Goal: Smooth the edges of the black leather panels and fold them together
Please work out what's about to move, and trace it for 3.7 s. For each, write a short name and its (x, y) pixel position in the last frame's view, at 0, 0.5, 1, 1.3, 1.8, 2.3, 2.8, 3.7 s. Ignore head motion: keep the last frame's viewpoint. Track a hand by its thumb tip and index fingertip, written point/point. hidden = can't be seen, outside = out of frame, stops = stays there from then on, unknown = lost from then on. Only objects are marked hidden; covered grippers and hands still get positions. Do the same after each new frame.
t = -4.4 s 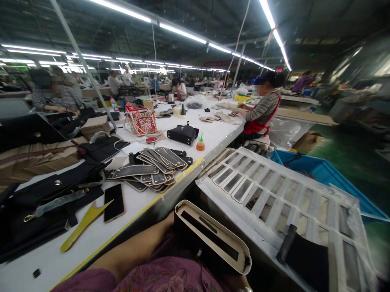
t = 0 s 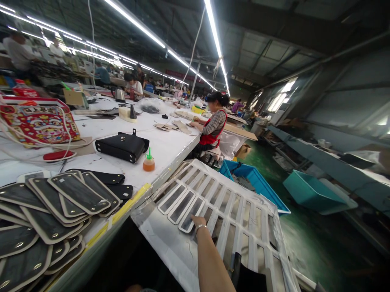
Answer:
black panel with cream-edged grey base: (191, 215) (205, 210) outside hidden hidden hidden hidden hidden
right hand: (191, 215)/(193, 215) (211, 211)/(207, 213) (206, 270)/(193, 260) unknown

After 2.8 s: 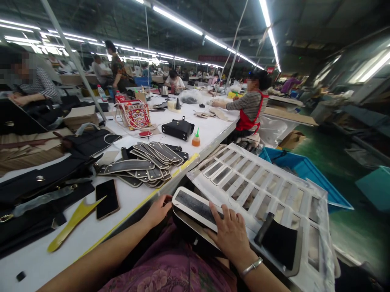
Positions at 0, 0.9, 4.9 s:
black leather bag body: (192, 234) (198, 244) (197, 254)
black panel with cream-edged grey base: (198, 209) (198, 219) (206, 223)
left hand: (173, 201)/(174, 199) (179, 207)/(185, 200) (181, 201)/(174, 208)
right hand: (210, 228)/(212, 205) (213, 242)/(205, 218) (244, 236)/(241, 248)

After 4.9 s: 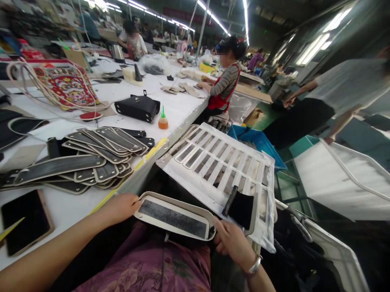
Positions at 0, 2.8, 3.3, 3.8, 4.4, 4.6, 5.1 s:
left hand: (142, 201)/(135, 211) (141, 194)/(137, 206) (146, 200)/(137, 204) (148, 208)/(142, 204) (190, 245)/(199, 234) (188, 253)/(200, 234) (189, 257)/(200, 233)

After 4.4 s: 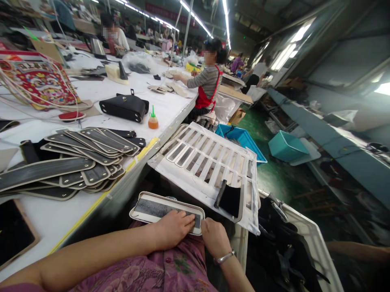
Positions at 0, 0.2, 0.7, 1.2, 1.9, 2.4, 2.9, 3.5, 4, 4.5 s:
black leather bag body: (168, 225) (168, 225) (166, 228) (169, 232) (172, 233) (172, 233) (169, 230) (165, 225) (162, 224) (163, 228)
black panel with cream-edged grey base: (166, 213) (167, 213) (167, 215) (172, 216) (174, 220) (173, 219) (174, 216) (170, 213) stops
left hand: (187, 234)/(195, 223) (186, 242)/(196, 224) (187, 244)/(195, 222) (165, 202)/(172, 184) (186, 216)/(194, 214) (188, 216)/(194, 212) (166, 208)/(178, 205) (147, 202)/(162, 199) (137, 196)/(148, 195) (147, 209)/(154, 202)
right hand: (204, 218)/(203, 229) (208, 217)/(204, 227) (200, 218)/(204, 226) (198, 217)/(203, 222) (199, 215)/(196, 217) (196, 214)/(192, 213) (191, 211)/(186, 208) (166, 199)/(160, 198) (149, 194)/(145, 197) (179, 205)/(174, 198)

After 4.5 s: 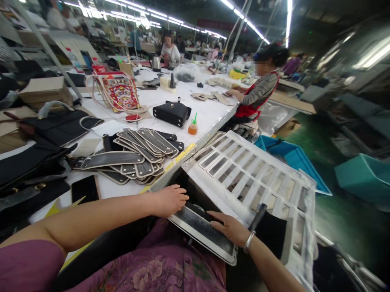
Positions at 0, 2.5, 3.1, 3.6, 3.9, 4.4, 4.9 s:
black leather bag body: (195, 242) (173, 238) (180, 238) (188, 247) (187, 247) (188, 247) (180, 232)
black panel with cream-edged grey base: (201, 228) (191, 222) (196, 223) (202, 228) (200, 228) (202, 225) (200, 223)
left hand: (183, 216)/(189, 211) (173, 218)/(171, 215) (175, 217)/(176, 211) (189, 236)/(187, 234) (190, 231)/(187, 229) (191, 227)/(191, 221) (174, 220)/(172, 215)

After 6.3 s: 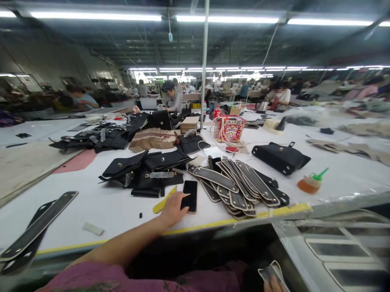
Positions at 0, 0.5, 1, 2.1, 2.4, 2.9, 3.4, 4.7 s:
yellow forked plastic tool: (166, 201) (166, 196) outside outside outside outside outside hidden
left hand: (186, 210)/(188, 204) (179, 205)/(177, 209) outside outside outside outside outside outside

